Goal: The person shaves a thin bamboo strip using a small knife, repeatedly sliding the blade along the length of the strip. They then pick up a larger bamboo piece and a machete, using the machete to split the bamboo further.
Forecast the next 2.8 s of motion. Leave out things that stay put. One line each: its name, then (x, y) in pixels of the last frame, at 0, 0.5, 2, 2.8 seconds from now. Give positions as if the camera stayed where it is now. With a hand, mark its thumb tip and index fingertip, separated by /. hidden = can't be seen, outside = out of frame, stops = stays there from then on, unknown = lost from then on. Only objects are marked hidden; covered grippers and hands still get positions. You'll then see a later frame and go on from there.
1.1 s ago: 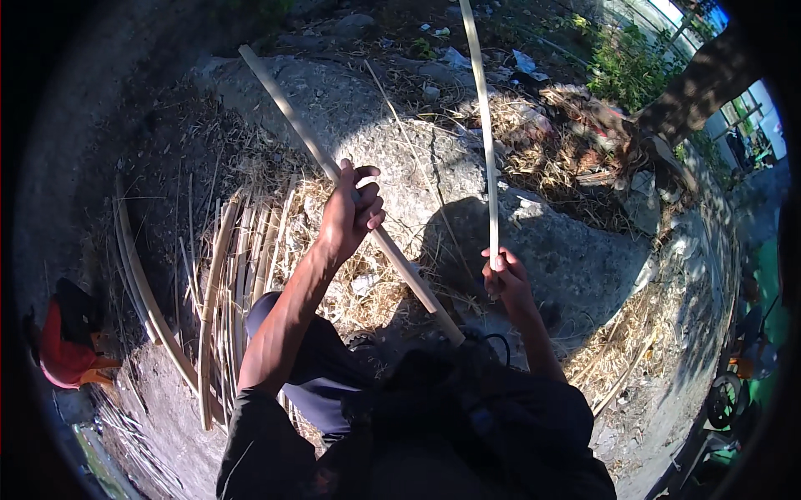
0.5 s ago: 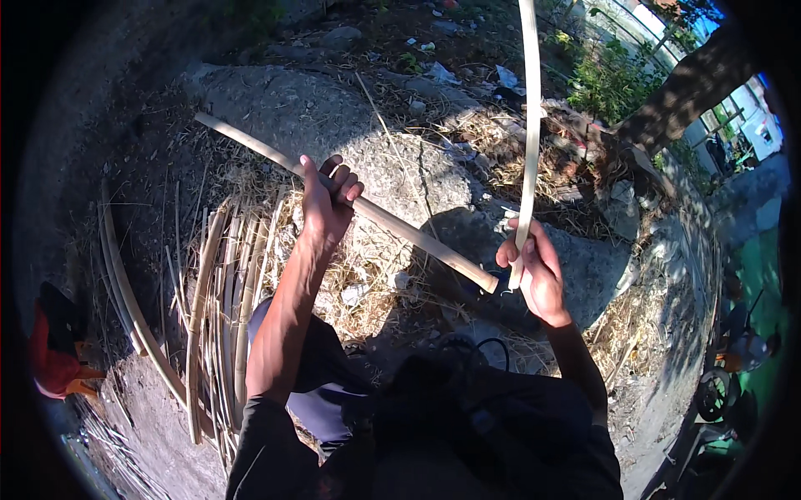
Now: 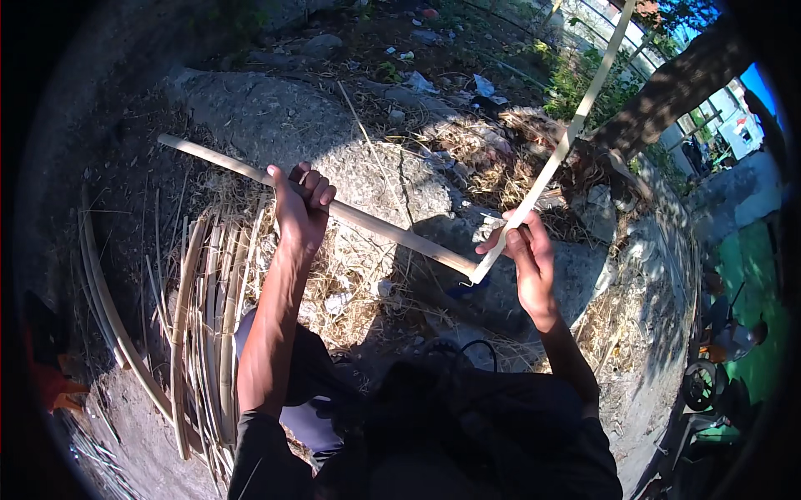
thick tan bamboo piece: (320, 203) (320, 203) (362, 209) (389, 216)
thin pale bamboo strip: (569, 135) (544, 140) (563, 192) (594, 187)
left hand: (268, 167)/(306, 168) (271, 167)/(310, 172) (369, 196)/(380, 203) (384, 199)/(359, 173)
right hand: (514, 233)/(505, 216) (492, 244)/(485, 229) (504, 243)/(503, 229) (508, 256)/(507, 235)

